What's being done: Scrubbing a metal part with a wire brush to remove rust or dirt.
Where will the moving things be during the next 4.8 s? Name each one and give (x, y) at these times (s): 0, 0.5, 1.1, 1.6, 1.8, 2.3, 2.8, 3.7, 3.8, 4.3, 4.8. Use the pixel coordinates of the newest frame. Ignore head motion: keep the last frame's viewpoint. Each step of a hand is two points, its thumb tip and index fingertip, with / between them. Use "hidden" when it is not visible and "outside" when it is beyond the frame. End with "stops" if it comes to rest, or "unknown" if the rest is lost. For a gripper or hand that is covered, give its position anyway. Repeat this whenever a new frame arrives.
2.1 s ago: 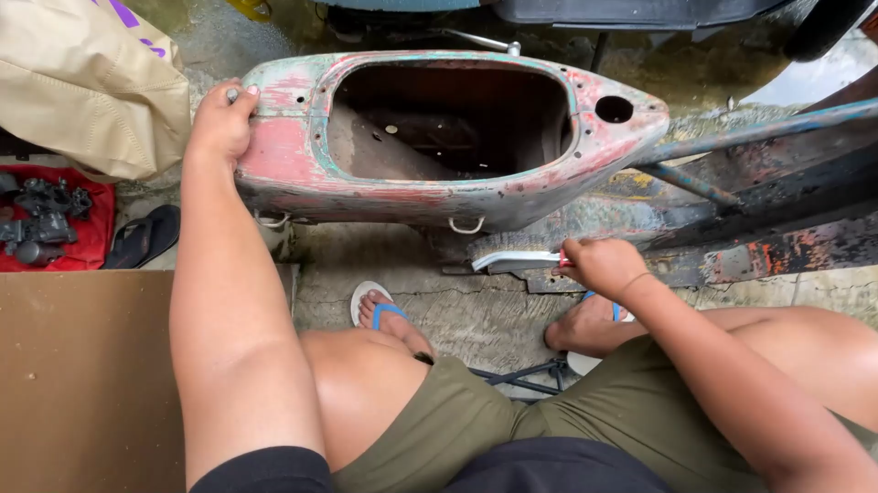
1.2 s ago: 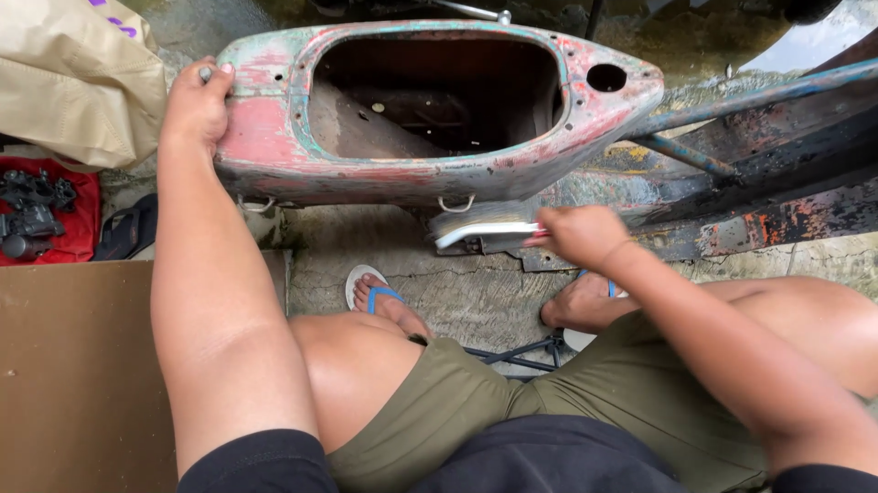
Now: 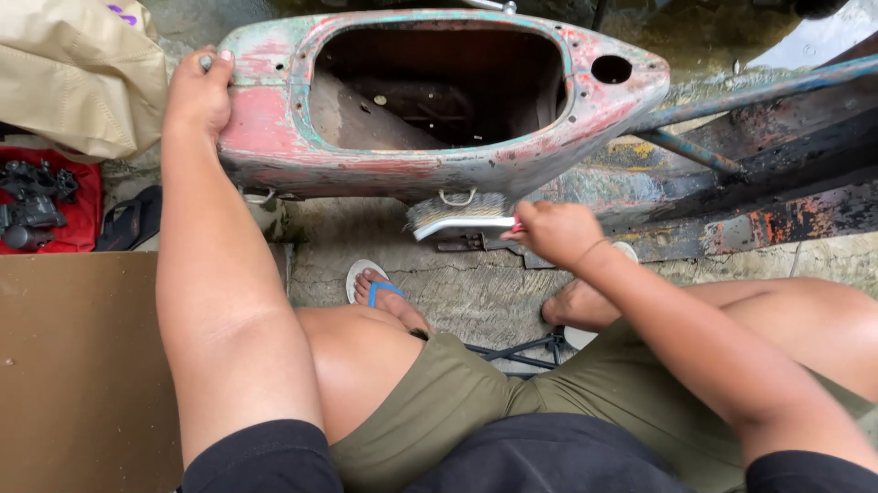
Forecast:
wire brush with red handle: (483, 220) (556, 235) (510, 230) (517, 234) (488, 237) (476, 225) (481, 233) (501, 220) (509, 219) (518, 215) (519, 213)
right hand: (500, 236)/(531, 222) (579, 251)/(606, 239) (530, 242)/(553, 233) (539, 252)/(562, 241) (508, 256)/(529, 247) (495, 245)/(514, 240) (502, 249)/(523, 240) (530, 233)/(551, 223) (539, 233)/(557, 222) (545, 232)/(562, 222) (545, 226)/(566, 211)

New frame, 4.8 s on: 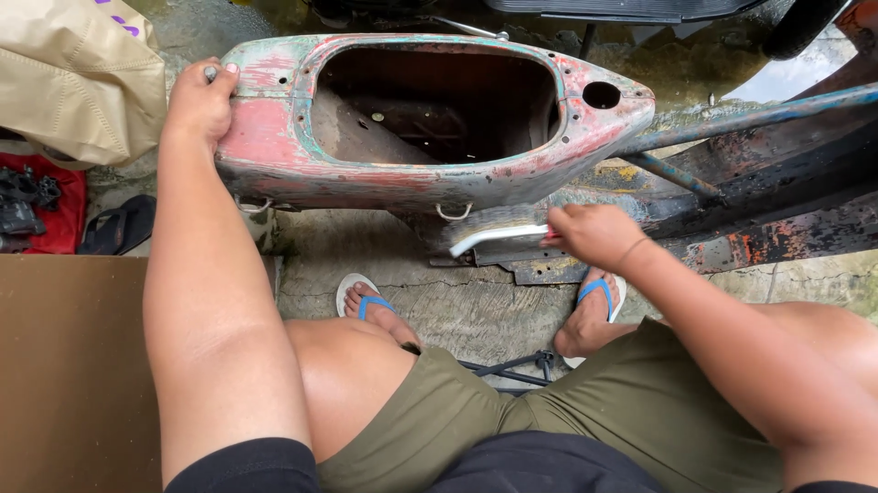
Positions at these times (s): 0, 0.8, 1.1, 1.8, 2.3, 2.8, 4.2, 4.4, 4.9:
wire brush with red handle: (516, 229) (508, 233) (494, 238) (497, 245) (502, 249) (505, 248) (503, 252) (467, 237) (465, 240)
right hand: (541, 242)/(561, 228) (532, 244)/(554, 233) (517, 251)/(539, 238) (525, 260)/(543, 251) (534, 270)/(548, 260) (541, 269)/(555, 261) (520, 282)/(544, 279) (474, 259)/(493, 258) (468, 262)/(487, 268)

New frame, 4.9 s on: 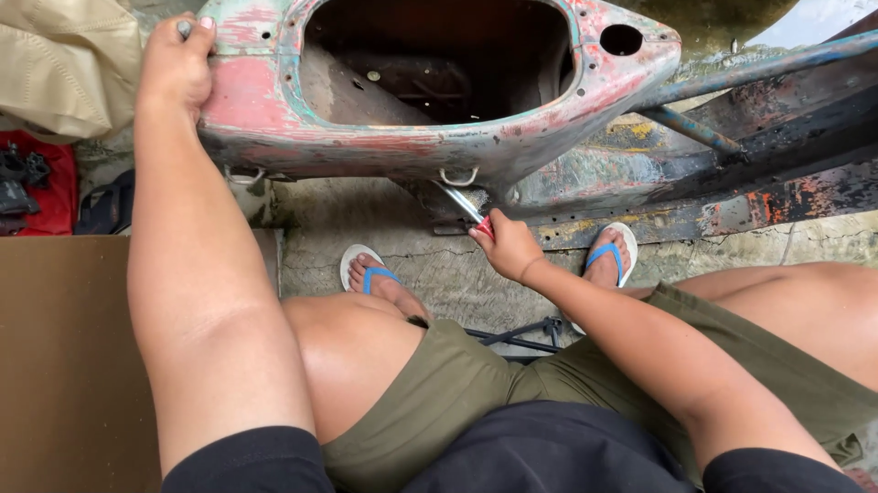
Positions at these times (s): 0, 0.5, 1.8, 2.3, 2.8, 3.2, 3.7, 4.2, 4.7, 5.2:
wire brush with red handle: (469, 208) (501, 239) (525, 220) (538, 208) (488, 215) (499, 216) (504, 210) (489, 212) (482, 212) (474, 209)
left hand: (206, 18)/(203, 47) (206, 17)/(202, 35) (212, 19)/(213, 18) (212, 16)/(207, 22) (210, 30)/(212, 48) (212, 32)/(214, 47) (207, 22)/(198, 23) (206, 20)/(202, 45) (207, 22)/(207, 27) (207, 20)/(202, 18)
right hand: (472, 231)/(493, 237) (519, 273)/(536, 265) (546, 237)/(565, 237) (574, 223)/(587, 210) (519, 237)/(536, 227) (530, 240)/(543, 227) (535, 226)/(549, 216) (518, 228)/(530, 215) (505, 231)/(518, 217) (507, 227)/(521, 212)

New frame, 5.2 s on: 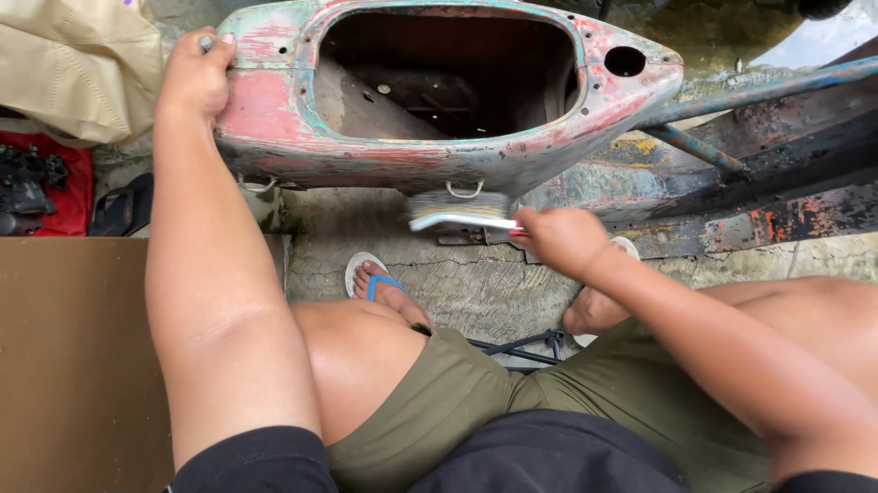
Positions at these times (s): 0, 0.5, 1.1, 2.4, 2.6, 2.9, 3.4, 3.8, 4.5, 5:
wire brush with red handle: (479, 219) (562, 226) (520, 207) (487, 209) (495, 210) (486, 211) (485, 206) (498, 209) (493, 208) (523, 204)
left hand: (228, 34)/(223, 32) (227, 37)/(227, 40) (229, 42)/(219, 38) (225, 51)/(209, 46) (222, 47)/(221, 57) (223, 52)/(220, 65) (223, 59)/(223, 67) (220, 43)/(214, 38) (217, 46)/(205, 46) (217, 47)/(209, 48)
right hand: (511, 238)/(524, 223) (606, 255)/(623, 239) (554, 229)/(581, 222) (524, 227)/(549, 212) (532, 230)/(560, 219) (525, 231)/(543, 217) (525, 219)/(544, 211) (531, 230)/(557, 218) (529, 221)/(546, 200) (557, 216)/(580, 200)

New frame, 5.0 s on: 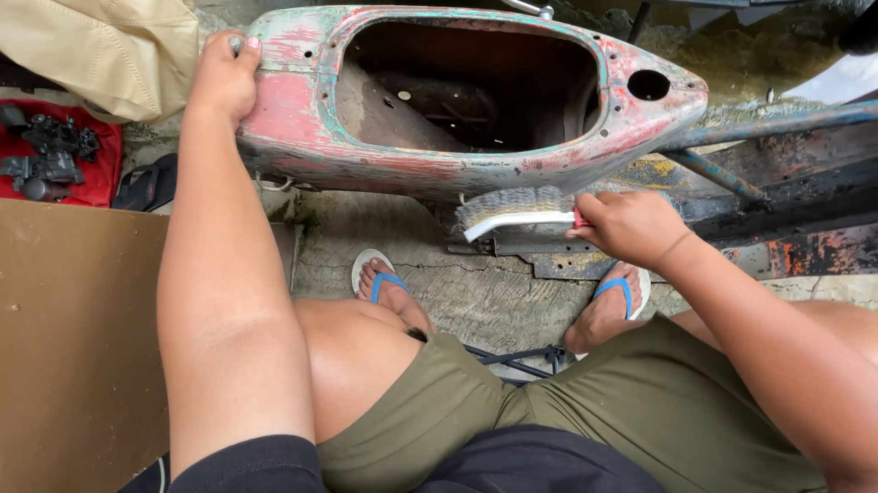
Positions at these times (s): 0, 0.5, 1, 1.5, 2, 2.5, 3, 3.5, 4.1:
wire brush with red handle: (535, 216) (513, 216) (521, 203) (537, 206) (525, 215) (534, 206) (550, 215) (587, 198) (664, 116)
right hand: (568, 231)/(593, 217) (545, 240)/(572, 226) (554, 234)/(579, 221) (570, 233)/(602, 219) (558, 236)/(588, 223) (569, 232)/(594, 221) (578, 241)/(608, 230) (616, 229)/(642, 229) (676, 194)/(685, 134)

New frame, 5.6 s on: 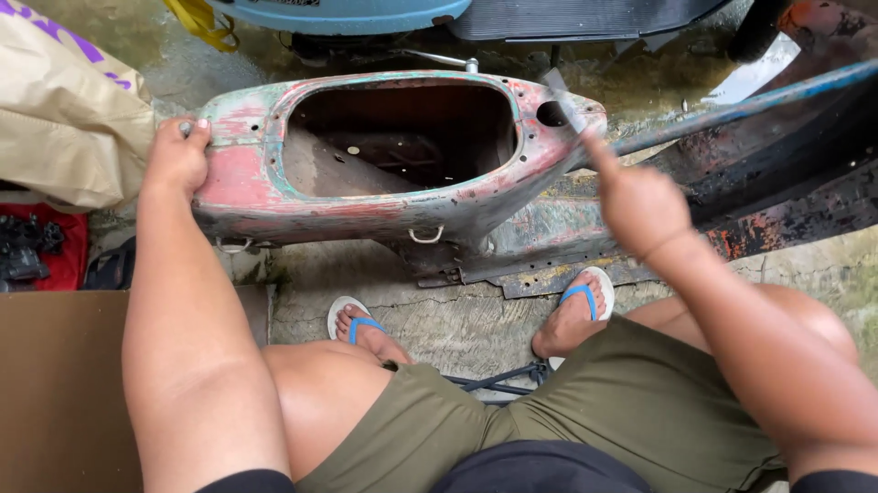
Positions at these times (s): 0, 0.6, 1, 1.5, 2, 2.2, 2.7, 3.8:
wire brush with red handle: (575, 118) (432, 220) (452, 246) (450, 249) (467, 243) (479, 241) (496, 236) (498, 234)
left hand: (202, 122)/(194, 121) (204, 118)/(203, 122) (206, 118)/(193, 116) (205, 128)/(214, 150) (208, 118)/(215, 128) (204, 113)/(207, 120) (206, 116)/(204, 119) (205, 124)/(204, 127)
right hand: (618, 187)/(588, 133) (484, 267)/(459, 222) (478, 266)/(500, 246) (478, 264)/(496, 245) (497, 262)/(517, 247) (509, 261)/(530, 248) (524, 254)/(546, 241) (532, 250)/(549, 233)

